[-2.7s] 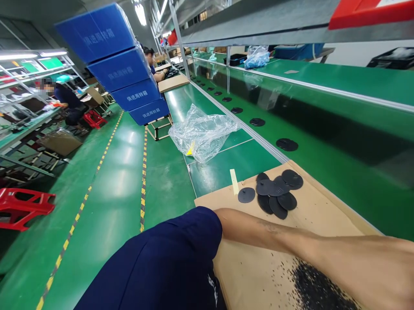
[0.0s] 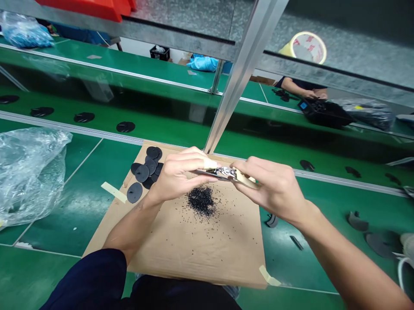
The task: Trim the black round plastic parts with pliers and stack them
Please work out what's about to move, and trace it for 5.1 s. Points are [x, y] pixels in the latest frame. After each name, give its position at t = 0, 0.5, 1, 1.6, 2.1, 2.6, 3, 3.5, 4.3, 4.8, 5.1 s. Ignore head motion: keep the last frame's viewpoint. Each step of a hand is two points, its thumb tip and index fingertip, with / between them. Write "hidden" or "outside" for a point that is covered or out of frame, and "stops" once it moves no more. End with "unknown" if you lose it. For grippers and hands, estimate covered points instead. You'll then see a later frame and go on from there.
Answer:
pliers with yellow taped handles: [237, 176] [258, 181] [246, 189] [247, 174] [263, 205] [251, 184] [246, 184] [244, 186] [243, 183] [260, 194] [246, 190]
black round plastic assembly: [210, 173] [216, 177] [218, 190] [219, 171] [225, 181] [230, 192] [229, 191] [229, 197] [234, 199] stops
left hand: [221, 180]/[224, 167] [228, 182]/[227, 175] [227, 185]/[224, 185] [207, 149]/[215, 158] [219, 175]/[228, 172] [221, 185]/[234, 177] [222, 186]/[234, 176] [216, 180]/[234, 175] [223, 186]/[235, 186] [219, 183]/[232, 187] [222, 185]/[228, 190]
right hand: [236, 172]/[234, 172] [247, 176]/[246, 177] [227, 189]/[230, 188] [228, 174]/[231, 169] [246, 186]/[239, 187] [250, 171]/[243, 171] [249, 170]/[240, 173] [242, 171]/[243, 174] [258, 172]/[257, 180] [240, 189]/[242, 190] [236, 183]/[237, 191]

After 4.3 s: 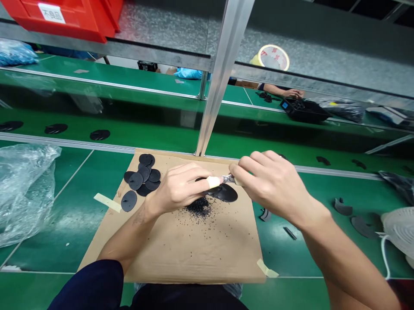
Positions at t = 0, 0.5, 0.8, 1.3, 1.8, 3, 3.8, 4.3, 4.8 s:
pliers with yellow taped handles: [230, 178] [244, 185] [232, 184] [246, 178] [236, 183] [245, 222] [276, 161] [230, 189] [253, 194]
black round plastic assembly: [220, 192] [220, 192] [221, 194] [227, 195] [228, 198] [132, 132] [128, 138] stops
black notched plastic base: [283, 159] [283, 159] [283, 159] [283, 159] [283, 159] [283, 159] [272, 158] [231, 192] [185, 221]
left hand: [211, 183]/[222, 181] [207, 180]/[218, 182] [210, 182]/[216, 186] [206, 184]/[216, 187] [212, 184]/[220, 186] [130, 129]/[133, 128] [128, 219]/[130, 216] [195, 204]/[202, 192] [169, 218]/[168, 211]
right hand: [241, 167]/[242, 174] [226, 183]/[229, 184] [223, 178]/[225, 186] [224, 180]/[234, 185] [221, 182]/[223, 187] [239, 218]/[237, 216] [276, 162]/[275, 160] [228, 188]/[229, 191] [252, 196]/[245, 191]

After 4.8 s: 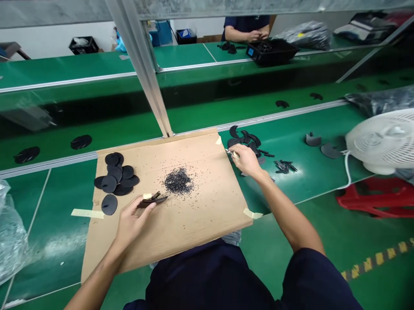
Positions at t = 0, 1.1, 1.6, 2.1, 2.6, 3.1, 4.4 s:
pliers with yellow taped handles: [232, 154] [191, 175] [192, 177] [188, 182] [193, 173] [190, 175] [195, 190]
black notched plastic base: [154, 200] [157, 185] [165, 186] [160, 190] [167, 181] [164, 179] [151, 183]
flat black plastic disc: hidden [127, 171] [169, 173] [169, 184] [171, 176] [172, 177] [174, 195]
left hand: [154, 202]/[153, 197] [134, 174]/[134, 170] [162, 182]/[163, 176] [166, 182]/[170, 175] [168, 172]/[162, 167] [172, 176]/[166, 169] [180, 192]/[181, 180]
right hand: [231, 156]/[225, 154] [178, 179]/[187, 182] [178, 180]/[181, 181] [175, 184]/[181, 186] [178, 176]/[179, 175] [176, 178]/[177, 178] [184, 191]/[180, 191]

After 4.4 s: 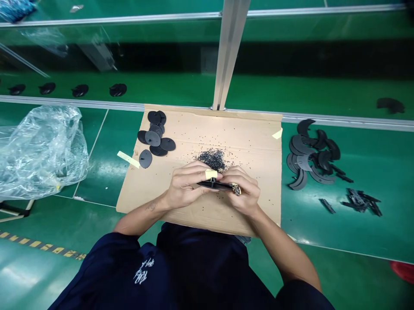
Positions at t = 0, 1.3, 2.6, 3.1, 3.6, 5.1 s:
pliers with yellow taped handles: [235, 189] [242, 188] [232, 183] [228, 178] [243, 172] [223, 184]
black notched plastic base: [215, 184] [215, 187] [210, 186] [208, 181] [208, 176] [206, 186]
flat black plastic disc: [211, 184] [211, 188] [207, 187] [205, 182] [206, 177] [204, 187]
left hand: [218, 185]/[228, 174] [209, 187]/[223, 181] [213, 190]/[220, 178] [213, 187]/[217, 174] [209, 176]/[216, 168] [206, 186]/[210, 177]
right hand: [220, 183]/[218, 182] [222, 184]/[222, 185] [233, 178]/[232, 180] [238, 171]/[235, 179] [237, 173]/[240, 169] [228, 182]/[223, 174]

